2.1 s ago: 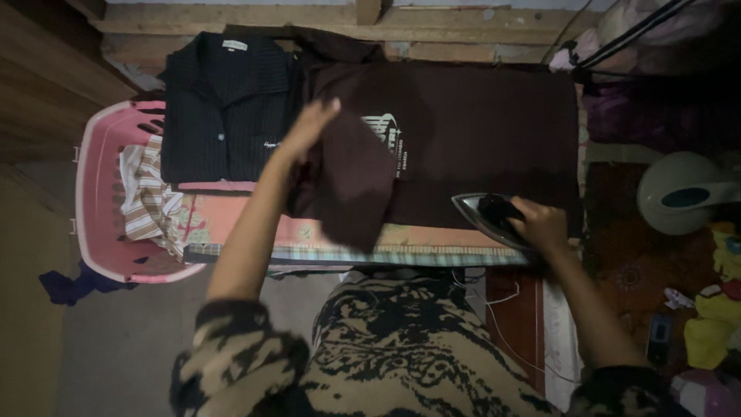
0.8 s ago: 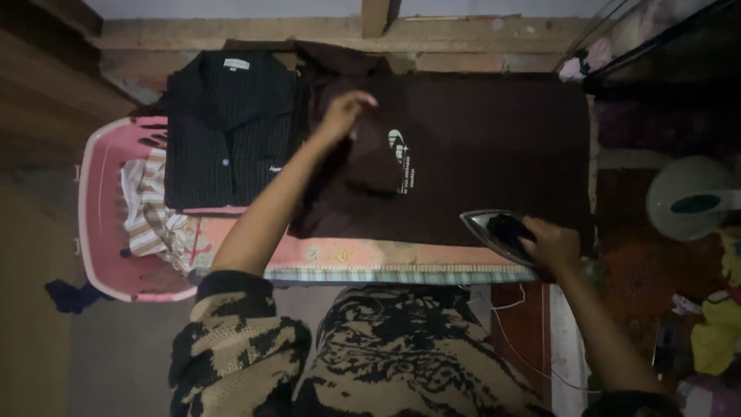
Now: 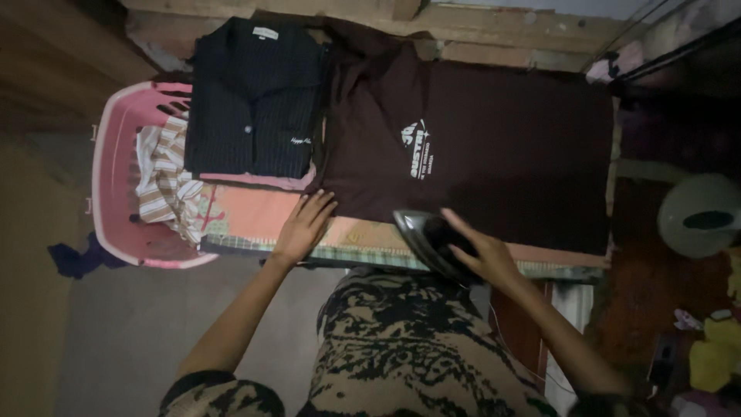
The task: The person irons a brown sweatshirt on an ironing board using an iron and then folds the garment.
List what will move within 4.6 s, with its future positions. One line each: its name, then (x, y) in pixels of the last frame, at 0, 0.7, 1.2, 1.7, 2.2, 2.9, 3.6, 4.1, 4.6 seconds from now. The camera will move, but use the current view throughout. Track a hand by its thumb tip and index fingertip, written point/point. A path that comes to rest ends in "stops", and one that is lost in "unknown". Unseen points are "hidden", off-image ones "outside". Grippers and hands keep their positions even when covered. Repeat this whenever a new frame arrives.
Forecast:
black and silver iron: (438, 244) (385, 209) (489, 217) (486, 214) (594, 213) (544, 146) stops
left hand: (329, 220)/(335, 200) (304, 198)/(297, 192) (306, 202)/(299, 196) (304, 203)/(296, 198) (304, 203)/(296, 198) (304, 198)/(304, 195) (331, 162)/(360, 160) (341, 166)/(349, 167) (333, 184)/(336, 185)
right hand: (451, 249)/(448, 211) (392, 212)/(374, 190) (496, 217)/(483, 195) (486, 213)/(478, 189) (602, 205)/(611, 173) (445, 108)/(443, 79) (449, 100)/(453, 98) (583, 198)/(587, 195) (518, 228)/(535, 228)

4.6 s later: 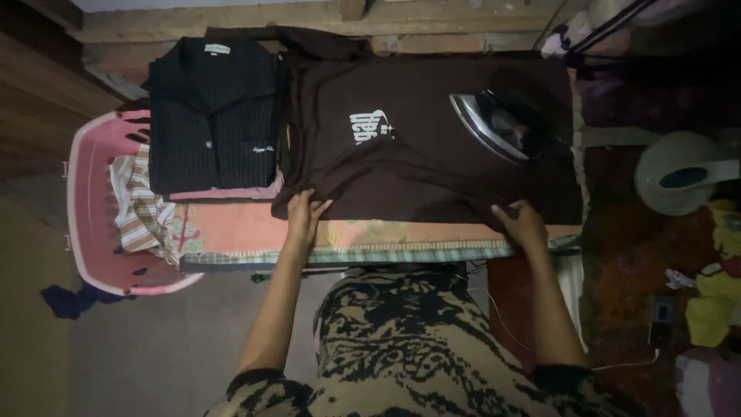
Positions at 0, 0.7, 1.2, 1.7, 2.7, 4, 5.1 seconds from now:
black and silver iron: (496, 126) (496, 126) (496, 126) (496, 126) (494, 133) (416, 173) (480, 208)
left hand: (308, 191)/(311, 191) (304, 188)/(308, 194) (307, 196)/(316, 196) (295, 195)/(311, 191) (281, 214)/(276, 209) (310, 220)/(317, 195) (406, 139)/(402, 128)
right hand: (495, 211)/(512, 209) (527, 194)/(545, 184) (526, 191)/(549, 187) (537, 186)/(537, 179) (463, 125)/(477, 106) (418, 168)/(428, 134) (480, 211)/(489, 170)

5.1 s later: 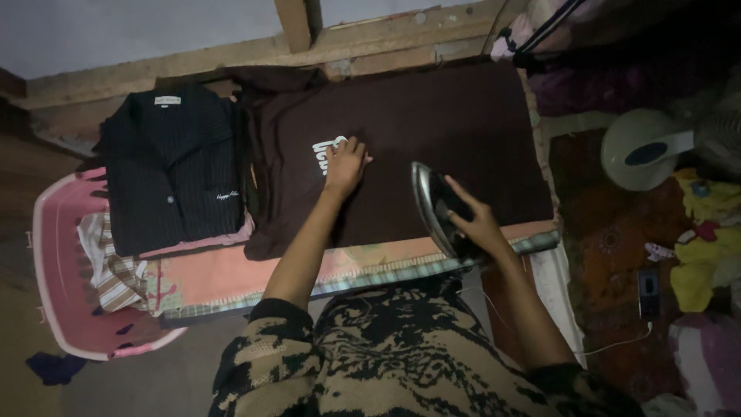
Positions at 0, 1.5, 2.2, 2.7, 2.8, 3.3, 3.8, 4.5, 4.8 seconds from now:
black and silver iron: (440, 211) (344, 214) (368, 184) (401, 195) (417, 190) (461, 180) (502, 162) (457, 220) (458, 213)
left hand: (370, 156)/(364, 146) (292, 228)/(278, 203) (290, 234)/(275, 209) (289, 235)/(275, 210) (289, 235)/(274, 210) (288, 233)/(273, 208) (287, 235)/(274, 210) (298, 196)/(294, 176) (281, 111)/(271, 102)
right hand: (447, 214)/(448, 174) (344, 217)/(328, 178) (367, 179)/(366, 140) (404, 191)/(407, 151) (421, 188)/(426, 148) (467, 174)/(480, 135) (510, 160)/(519, 119) (468, 194)/(459, 175) (464, 78)/(458, 63)

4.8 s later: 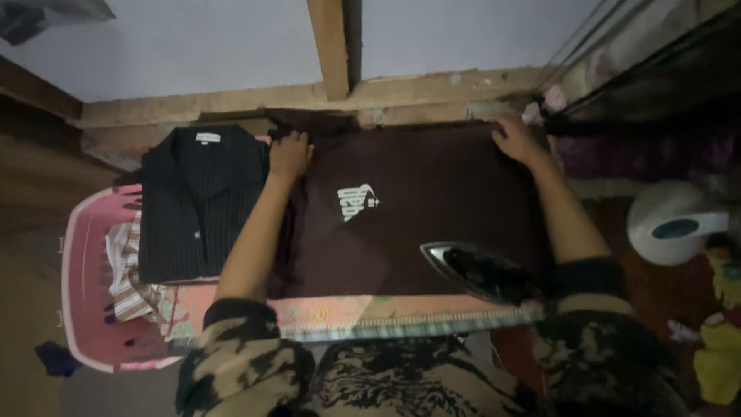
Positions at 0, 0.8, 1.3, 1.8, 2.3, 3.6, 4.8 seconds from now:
brown sweatshirt: (411, 208) (416, 200) (415, 187) (414, 220) (410, 224) (419, 219) (417, 220)
black and silver iron: (477, 273) (477, 273) (477, 273) (477, 273) (477, 273) (477, 273) (453, 229)
left hand: (312, 148)/(303, 139) (322, 132)/(304, 130) (292, 98)/(282, 87) (272, 190)/(283, 181) (278, 218)/(290, 208) (291, 226)/(305, 199) (343, 215)/(337, 189)
right hand: (491, 134)/(485, 119) (496, 115)/(504, 117) (531, 118)/(538, 117) (544, 198)/(535, 193) (543, 210)/(527, 203) (433, 200)/(432, 176) (461, 227)/(466, 200)

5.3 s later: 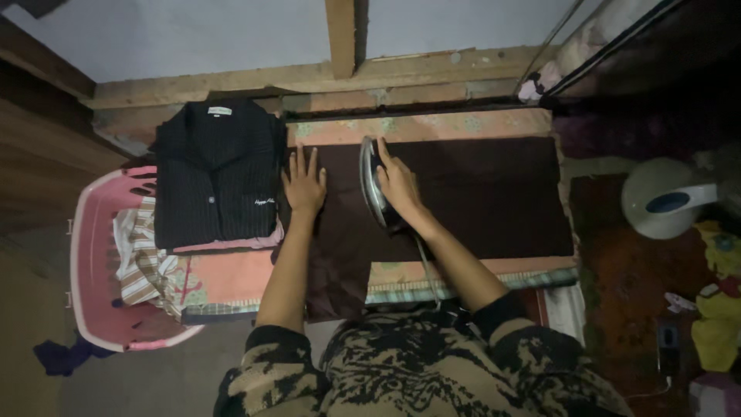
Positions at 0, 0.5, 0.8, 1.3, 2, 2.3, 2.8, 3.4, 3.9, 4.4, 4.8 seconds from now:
black and silver iron: (381, 185) (439, 167) (449, 184) (431, 177) (529, 166) (532, 178) (515, 164) (536, 158) (537, 161) (437, 155) (380, 168)
left hand: (321, 170)/(312, 148) (321, 165)/(312, 142) (320, 163)/(310, 138) (381, 192)/(376, 155) (340, 169)/(326, 143) (328, 164)/(310, 138) (325, 165)/(308, 138) (324, 165)/(308, 139) (321, 167)/(303, 144) (315, 172)/(298, 152) (311, 181)/(295, 159)
right hand: (379, 168)/(381, 135) (444, 154)/(453, 121) (454, 169)/(461, 136) (436, 165)/(436, 133) (542, 148)/(558, 116) (548, 160)/(563, 128) (523, 149)/(528, 120) (552, 141)/(567, 109) (551, 146)/(560, 113) (437, 139)/(435, 106) (372, 156)/(356, 124)

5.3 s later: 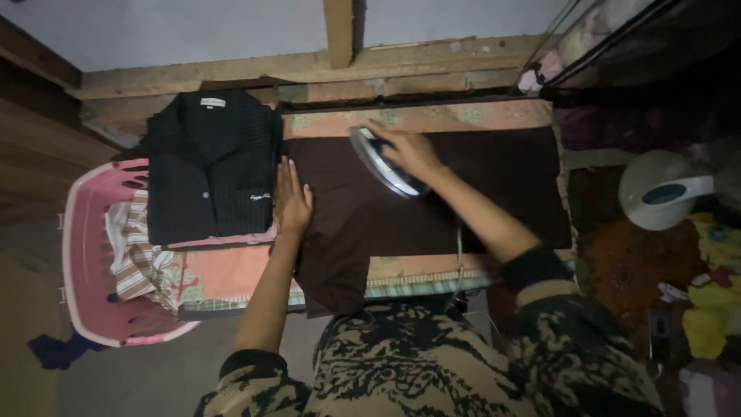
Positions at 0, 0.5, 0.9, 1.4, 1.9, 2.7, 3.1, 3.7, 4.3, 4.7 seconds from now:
black and silver iron: (388, 162) (514, 159) (492, 204) (462, 218) (441, 242) stops
left hand: (306, 185)/(291, 160) (306, 183)/(299, 159) (341, 260)/(331, 233) (329, 284)/(316, 257) (311, 267)/(303, 256) (308, 247)/(300, 238) (311, 240)/(305, 233) (367, 129)/(355, 103) (313, 188)/(310, 160) (299, 162)/(307, 149)
right hand: (389, 152)/(370, 121) (525, 145)/(533, 116) (505, 196)/(502, 162) (460, 211)/(461, 170) (455, 218)/(455, 196) (529, 201)/(536, 193) (539, 199)/(546, 194) (357, 160)/(363, 133) (498, 117)/(479, 117) (521, 133)/(504, 125)

